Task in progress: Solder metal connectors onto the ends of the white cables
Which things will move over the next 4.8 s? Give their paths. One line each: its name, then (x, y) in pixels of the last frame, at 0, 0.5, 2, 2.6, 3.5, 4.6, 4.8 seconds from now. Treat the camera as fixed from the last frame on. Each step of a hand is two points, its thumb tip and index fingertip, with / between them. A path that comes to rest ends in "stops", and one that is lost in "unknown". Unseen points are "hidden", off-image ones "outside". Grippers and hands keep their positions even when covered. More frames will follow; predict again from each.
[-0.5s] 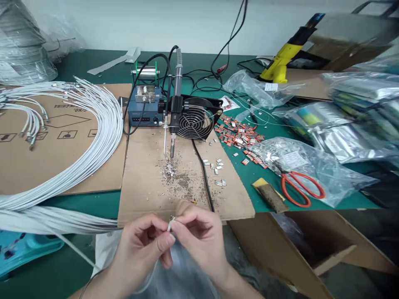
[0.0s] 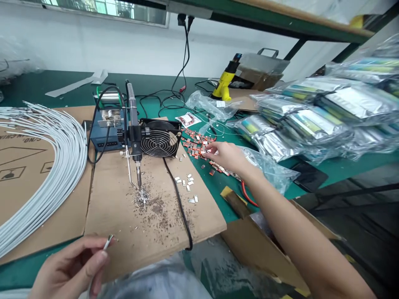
white cable: (108, 273) (85, 260) (101, 240) (101, 237) (101, 239) stops
orange and silver metal connector: (204, 153) (201, 155) (145, 190) stops
right hand: (205, 154)/(206, 154) (197, 156)/(201, 157) (142, 192)/(142, 190) (143, 189)/(143, 188) stops

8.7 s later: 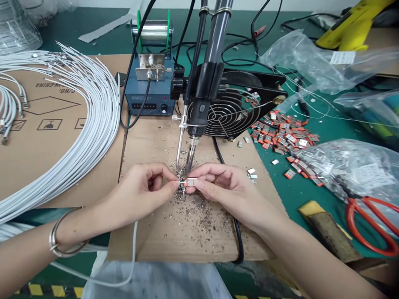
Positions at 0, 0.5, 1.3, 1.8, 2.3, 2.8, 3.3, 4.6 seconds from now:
white cable: (135, 234) (135, 233) (138, 234) (137, 233) (140, 234) (139, 234) (140, 234) (143, 237)
orange and silver metal connector: (191, 182) (191, 182) (193, 183) (189, 180) (191, 181) (190, 182) (190, 181) (191, 190)
left hand: (179, 184)/(178, 190) (179, 182)/(178, 188) (180, 185)/(179, 191) (175, 182)/(174, 189) (178, 183)/(177, 189) (176, 184)/(175, 190) (176, 183)/(174, 189) (180, 193)/(176, 199)
right hand: (189, 182)/(189, 179) (189, 182)/(189, 180) (191, 184)/(192, 181) (187, 182)/(187, 180) (189, 181)/(190, 180) (189, 184)/(189, 181) (190, 184)/(190, 180) (190, 191)/(189, 188)

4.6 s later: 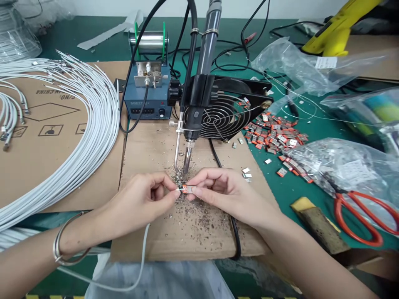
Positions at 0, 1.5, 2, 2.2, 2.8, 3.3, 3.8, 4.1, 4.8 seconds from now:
white cable: (145, 237) (27, 211) hidden hidden hidden hidden hidden hidden hidden
left hand: (179, 193)/(176, 200) (53, 181)/(51, 187) outside/(35, 122) unknown

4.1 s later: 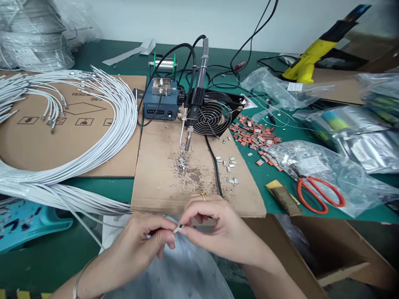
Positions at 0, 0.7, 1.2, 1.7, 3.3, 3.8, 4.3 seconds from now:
white cable: (170, 235) (158, 243) (166, 239) (173, 229) (178, 227) (160, 202) (148, 186)
left hand: (174, 231)/(178, 243) (180, 228)/(170, 233) (178, 230)/(176, 249) (181, 225)/(178, 233) (188, 225)/(180, 234) unknown
right hand: (178, 226)/(181, 230) (176, 224)/(176, 227) (175, 234)/(185, 243) (186, 223)/(184, 217) (182, 221)/(187, 225) (265, 159)/(260, 161) (256, 160)/(255, 162)

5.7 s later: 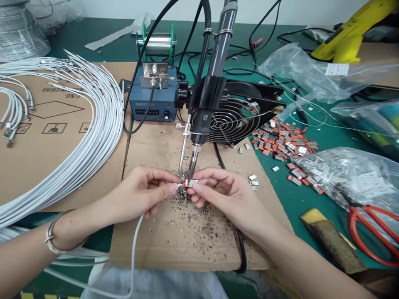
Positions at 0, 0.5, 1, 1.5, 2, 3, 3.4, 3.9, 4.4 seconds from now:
white cable: (136, 231) (138, 231) (139, 229) (138, 230) (133, 235) (138, 237) (139, 238) (140, 239) (134, 237)
left hand: (180, 187)/(184, 188) (182, 188)/(184, 190) (183, 188)/(184, 190) (179, 188)/(181, 190) (180, 186)/(178, 193) (179, 186)/(180, 194) (176, 187)/(176, 194) (177, 187)/(177, 192) (179, 186)/(181, 194)

